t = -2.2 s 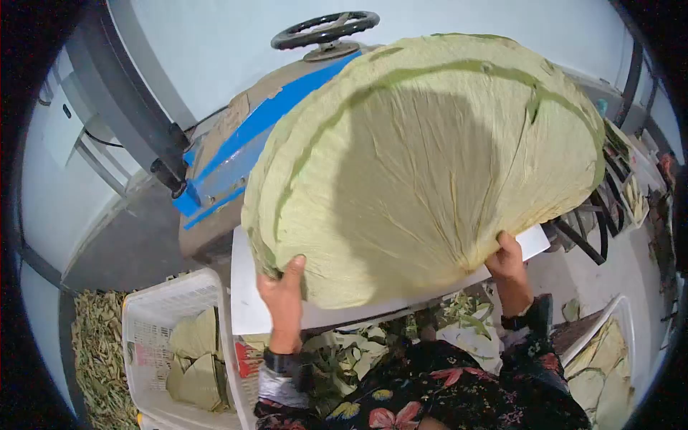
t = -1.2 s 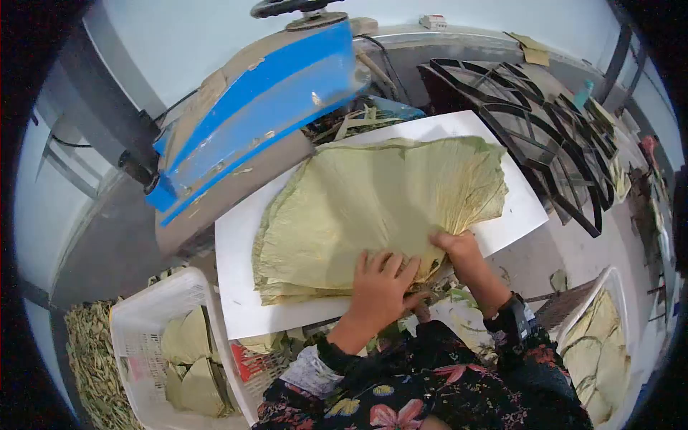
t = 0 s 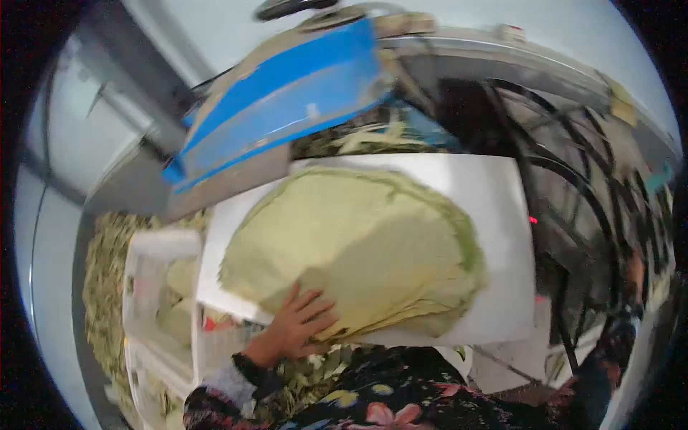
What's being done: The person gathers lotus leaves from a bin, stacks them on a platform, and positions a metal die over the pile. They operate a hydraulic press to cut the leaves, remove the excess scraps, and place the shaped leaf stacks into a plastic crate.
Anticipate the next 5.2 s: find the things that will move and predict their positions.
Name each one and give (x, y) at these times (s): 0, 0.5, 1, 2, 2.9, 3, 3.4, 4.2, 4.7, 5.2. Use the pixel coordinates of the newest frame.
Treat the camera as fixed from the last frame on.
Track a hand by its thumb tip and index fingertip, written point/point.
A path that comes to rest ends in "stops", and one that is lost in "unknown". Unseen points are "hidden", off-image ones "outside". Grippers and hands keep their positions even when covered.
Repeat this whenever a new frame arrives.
stack of lotus leaves: (355, 253) (308, 258) (288, 259) (338, 261) (349, 251) (346, 253) (299, 269) (282, 284) stops
black fan-shaped metal cutting die: (629, 220) (543, 188) (279, 250) (345, 233) (351, 228) (351, 229) (323, 236) (326, 230) stops
left hand: (326, 347)/(335, 317) (328, 348)/(335, 315) (327, 345)/(324, 323) (330, 344)/(335, 318) (329, 345)/(332, 318) (328, 345)/(330, 317) (311, 349)/(311, 326) (297, 347)/(304, 338) (279, 326)/(296, 318) (275, 312)/(291, 315)
right hand: (628, 258)/(631, 243) (588, 261)/(585, 238) (309, 291)/(297, 278) (327, 282)/(317, 274) (329, 282)/(325, 277) (334, 286)/(325, 279) (311, 311)/(305, 291) (312, 311)/(322, 310) (302, 303)/(319, 304) (305, 299)/(319, 299)

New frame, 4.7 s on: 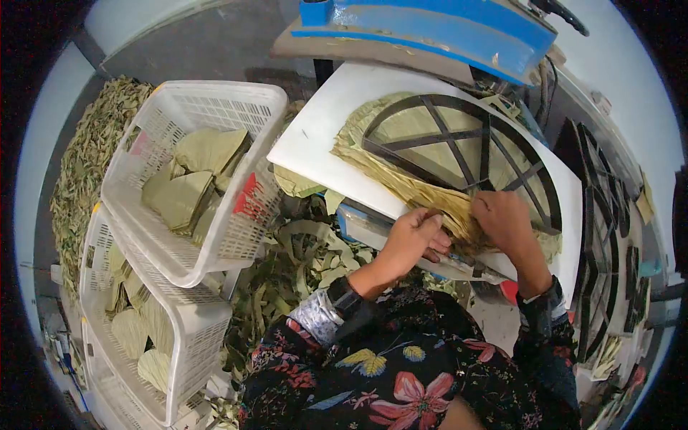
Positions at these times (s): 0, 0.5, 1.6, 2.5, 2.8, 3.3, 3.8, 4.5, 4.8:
left hand: (440, 216)/(442, 216) (443, 198)/(443, 210) (431, 217)/(418, 183) (422, 232)/(422, 205) (420, 238)/(429, 206) (425, 240)/(433, 225) (423, 226)/(426, 215) (430, 214)/(431, 214) (440, 211)/(443, 208)
right hand: (477, 199)/(483, 208) (478, 196)/(483, 203) (483, 195)/(488, 202) (461, 223)/(475, 211) (473, 208)/(479, 210) (455, 231)/(470, 216) (471, 212)/(476, 207) (466, 205)/(475, 202) (461, 215)/(464, 209)

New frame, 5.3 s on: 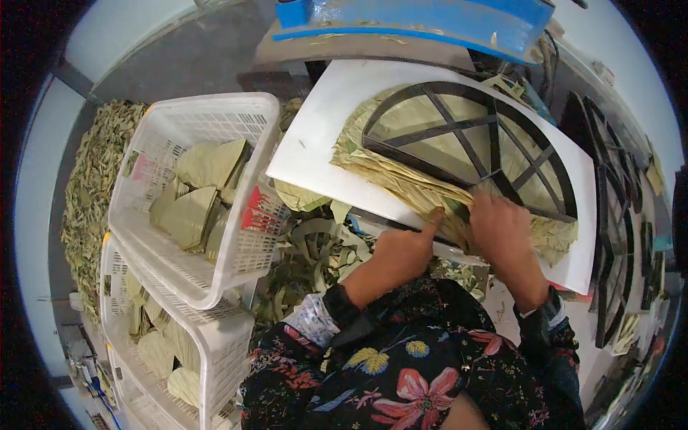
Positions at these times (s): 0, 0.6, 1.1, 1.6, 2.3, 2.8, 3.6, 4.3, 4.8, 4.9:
stack of lotus leaves: (454, 167) (497, 171) (527, 175) (536, 188) (542, 193) stops
left hand: (424, 245)/(436, 206) (430, 239)/(432, 219) (545, 230)/(552, 212) (542, 215)/(540, 202) (535, 214)/(540, 205) (537, 231)/(552, 210) (530, 232)/(553, 207) (533, 221)/(536, 208) stops
right hand: (474, 206)/(482, 207) (477, 232)/(481, 222) (547, 267)/(559, 250) (545, 256)/(555, 239) (545, 265)/(558, 247) (545, 263)/(548, 244) (548, 262)/(561, 250) (544, 264)/(550, 250) stops

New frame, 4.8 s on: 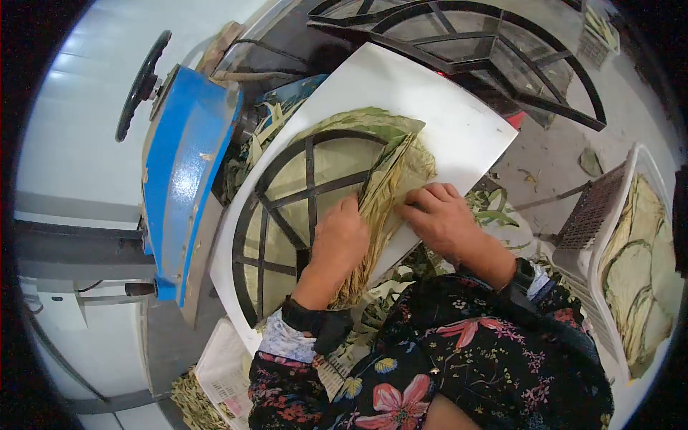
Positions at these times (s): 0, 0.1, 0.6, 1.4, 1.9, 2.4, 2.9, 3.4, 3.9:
stack of lotus leaves: (331, 202) (331, 202) (327, 201) (332, 211) (329, 212) (315, 214) (312, 238) (311, 233) (318, 232)
blue hydraulic press swing head: (188, 181) (188, 181) (188, 181) (188, 181) (188, 181) (188, 181) (185, 199) (200, 188) (200, 227)
left hand: (356, 220)/(350, 198) (356, 217)/(350, 196) (354, 217)/(344, 191) (380, 239)/(359, 201) (361, 229)/(354, 202) (366, 226)/(354, 194) (157, 303)/(154, 298) (124, 284)/(131, 281) (136, 317)/(143, 313)
right hand: (418, 223)/(400, 206) (415, 222)/(399, 204) (409, 219)/(398, 205) (407, 217)/(399, 203) (420, 225)/(411, 208) (417, 235)/(403, 225) (355, 311)/(328, 302) (351, 310)/(329, 300) (349, 306)/(329, 303)

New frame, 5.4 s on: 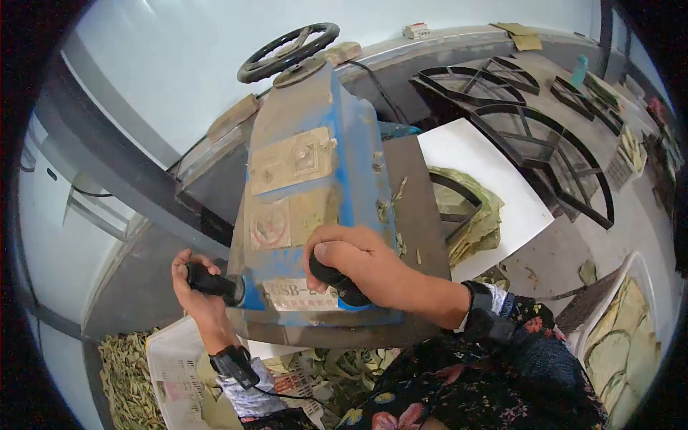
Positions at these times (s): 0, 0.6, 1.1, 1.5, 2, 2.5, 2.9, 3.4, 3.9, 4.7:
black fan-shaped metal cutting die: (454, 202) (454, 202) (454, 202) (454, 202) (454, 202) (454, 202) (454, 202) (454, 202) (454, 202) (366, 236)
blue hydraulic press swing head: (317, 199) (315, 199) (345, 196) (374, 189) (384, 180) (388, 172) (322, 195) (257, 156) stops
lotus leaf edge scraps: hidden hidden hidden hidden hidden hidden hidden (431, 280) (421, 255) hidden
left hand: (181, 264)/(187, 251) (180, 265)/(187, 253) (228, 261)/(246, 232) (295, 247)/(300, 214) (352, 244)/(346, 215) (339, 238)/(320, 216) (186, 291)/(172, 273) (323, 316)/(298, 284) (380, 304)/(369, 287) (368, 321)/(358, 298)
right hand: (320, 250)/(313, 271) (332, 241)/(327, 268) (471, 148)/(442, 177) (503, 118)/(492, 137) (508, 122)/(500, 139) (514, 111)/(499, 138) (364, 314)/(358, 230) (451, 188)/(472, 166) (456, 172)/(452, 167) (400, 224)/(392, 206)

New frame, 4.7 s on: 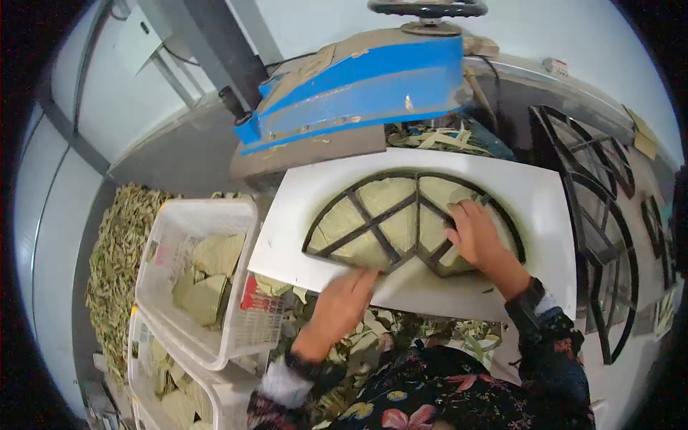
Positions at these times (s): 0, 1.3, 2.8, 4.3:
stack of lotus leaves: (403, 220) (457, 246) (353, 249) (186, 372)
black fan-shaped metal cutting die: (414, 220) (606, 220) hidden hidden
left hand: (368, 296)/(373, 271) (457, 320)/(472, 291) (335, 312)/(323, 305) (184, 392)/(177, 377)
right hand: (450, 229)/(453, 209) (622, 264)/(627, 265) (406, 194)/(400, 170) (205, 359)/(200, 339)

